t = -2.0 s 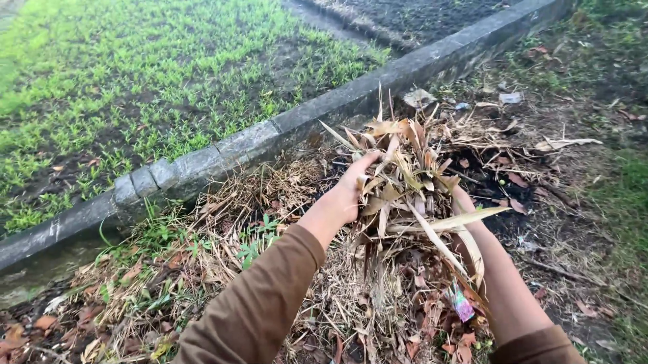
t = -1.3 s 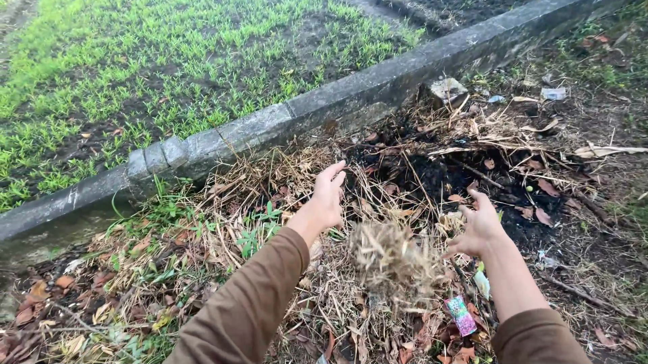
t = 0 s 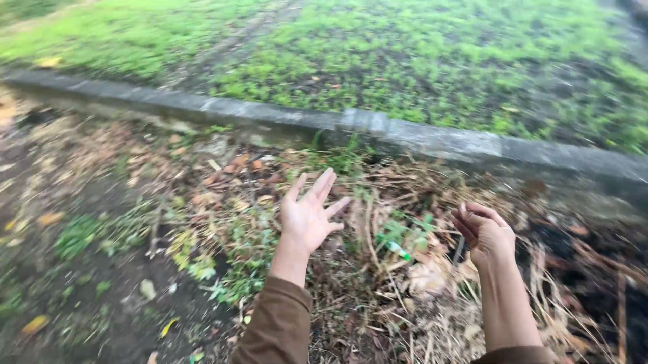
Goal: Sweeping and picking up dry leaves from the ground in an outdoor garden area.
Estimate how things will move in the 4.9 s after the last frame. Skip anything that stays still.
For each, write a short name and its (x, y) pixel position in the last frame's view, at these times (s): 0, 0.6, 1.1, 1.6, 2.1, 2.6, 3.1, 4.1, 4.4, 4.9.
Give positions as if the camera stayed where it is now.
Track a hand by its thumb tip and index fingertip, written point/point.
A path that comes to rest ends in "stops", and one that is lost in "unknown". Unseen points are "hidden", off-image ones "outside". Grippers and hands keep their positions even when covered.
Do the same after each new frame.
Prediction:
left hand: (301, 176)/(331, 169) outside/(39, 254) outside outside outside outside outside outside outside outside
right hand: (465, 210)/(468, 204) (216, 193)/(201, 195) (81, 203)/(68, 211) (39, 186)/(25, 198) (9, 149)/outside outside outside outside outside outside

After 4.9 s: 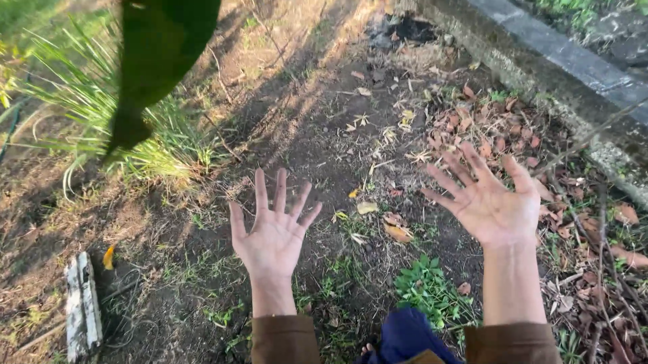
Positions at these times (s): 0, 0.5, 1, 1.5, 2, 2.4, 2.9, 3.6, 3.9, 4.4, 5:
left hand: (229, 202)/(259, 168) (250, 89)/(275, 75) (282, 14)/(302, 12) outside outside outside outside outside (485, 61)/(492, 74) (470, 119)/(474, 132) (477, 129)/(478, 144)
right hand: (507, 156)/(459, 145) (440, 63)/(413, 63) (441, 16)/(423, 19) outside outside outside outside (491, 42)/(497, 46) (473, 125)/(475, 127) (439, 176)/(443, 182) (400, 221)/(399, 245)

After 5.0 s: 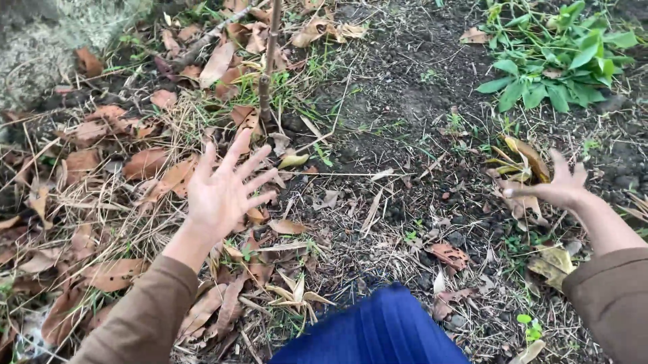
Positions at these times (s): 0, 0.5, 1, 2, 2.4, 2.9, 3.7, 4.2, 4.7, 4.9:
clump of yellow-brown leaves: (521, 170) (497, 160) (460, 162) (240, 208) stops
broad pale yellow leaf: (552, 267) (552, 267) (552, 267) (552, 267) (552, 267) (552, 267) (448, 253) (436, 300) (383, 235) (296, 218)
tan narrow-lobed dry leaf: hidden hidden hidden outside outside (606, 244) (509, 242) (456, 247) hidden hidden
left hand: (205, 141)/(246, 129) (165, 162)/(213, 146) (115, 161)/(174, 142) (190, 142)/(240, 137) (233, 165)/(245, 152) (210, 180)/(209, 163) (127, 230)/(128, 215) (125, 237)/(125, 224) (100, 257)/(100, 243) (93, 274)/(90, 257)
right hand: (509, 190)/(555, 146) (494, 201)/(508, 166) (454, 155)/(455, 152) outside (620, 233)/(639, 212) (561, 257)/(587, 275) (463, 263)/(457, 245) (466, 305)/(442, 273) (410, 243)/(409, 230) (333, 215)/(331, 198)

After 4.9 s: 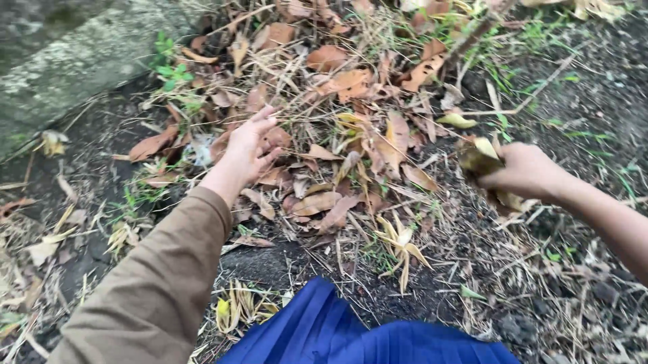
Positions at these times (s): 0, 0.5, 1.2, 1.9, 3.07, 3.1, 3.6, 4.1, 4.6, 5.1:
broad pale yellow leaf: (481, 160) (337, 133) (336, 118) stops
heap of dry brown leaves: (324, 205) (324, 205) (315, 207) (386, 161) (377, 163) (377, 163) (398, 150) (387, 173) (387, 173) (393, 178)
star-shaped yellow leaf: (402, 246) (402, 246) (402, 246) (402, 246) (402, 246) (402, 246) (402, 246) (402, 246) (402, 246) (391, 257)
left hand: (274, 122)/(272, 109) (230, 157)/(226, 139) (236, 229)/(246, 169) (225, 255)/(245, 201) (261, 198)/(267, 189) (265, 199)/(270, 190) (302, 199)/(307, 185) (263, 216)/(257, 178) (328, 191)/(336, 153) (257, 206)/(253, 159)
right hand: (482, 186)/(484, 170) (373, 138)/(361, 129) (328, 235)/(292, 212) (357, 169)/(351, 143) (295, 201)/(280, 183) (299, 201)/(285, 184) (379, 183)/(360, 176) (431, 203)/(408, 168) (439, 225)/(426, 184) (400, 260)/(363, 246)

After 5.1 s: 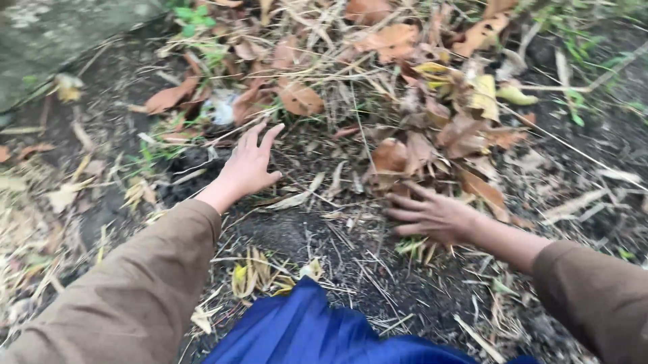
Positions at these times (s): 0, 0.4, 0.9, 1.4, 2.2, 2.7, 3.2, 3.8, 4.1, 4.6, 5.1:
heap of dry brown leaves: (430, 157) (452, 135) (435, 139) (435, 139) (435, 139) (429, 144) (443, 164) (457, 171) (443, 163) stops
left hand: (279, 175)/(279, 123) (169, 181)/(161, 159) (182, 225)/(176, 208) (137, 208)/(135, 193) (149, 191)/(149, 178) (145, 149)/(139, 138) (299, 113)/(309, 103) (447, 123)/(461, 92) (403, 155)/(434, 126) (352, 158)/(379, 144) (422, 108)/(418, 106)
right hand: (428, 246)/(389, 228) (407, 182)/(388, 157) (294, 216)/(273, 201) (322, 169)/(324, 164) (294, 151)/(287, 154) (402, 108)/(395, 88) (430, 164)/(410, 147) (500, 91)/(493, 84) (532, 100)/(547, 69) (504, 101)/(507, 101) (412, 121)/(428, 125)

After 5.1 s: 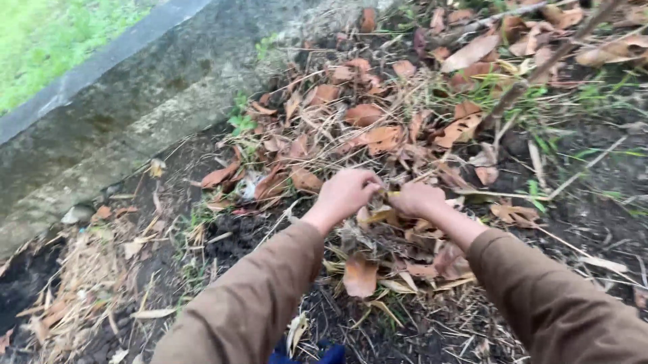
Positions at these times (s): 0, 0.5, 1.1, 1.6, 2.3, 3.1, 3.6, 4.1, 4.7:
crumpled white plastic scrap: (250, 186) (250, 186) (250, 186) (250, 186) (250, 186) (301, 190) (319, 191) (366, 189) (344, 186)
long reddish-brown leaf: (220, 175) (220, 175) (220, 175) (232, 170) (237, 170) (269, 164) (293, 167) (389, 192) hidden
clump of brown leaves and straw: (306, 180) (306, 180) (306, 180) (306, 180) (293, 173) (367, 169) (420, 193) (436, 197) (393, 172)
left hand: (375, 190)/(376, 188) (282, 185)/(273, 169) (248, 167)/(228, 149) (243, 182)/(223, 162) (233, 180)/(234, 173) (284, 170)/(286, 177) (306, 183)/(307, 178) (379, 213)/(386, 188) (323, 220)/(336, 193)
right hand: (388, 198)/(407, 202) (444, 184)/(446, 175) (453, 182)/(453, 174) (288, 185)/(277, 156) (303, 183)/(290, 176) (389, 189)/(370, 179) (448, 218)/(424, 198) (452, 231)/(428, 212) (359, 214)/(349, 190)

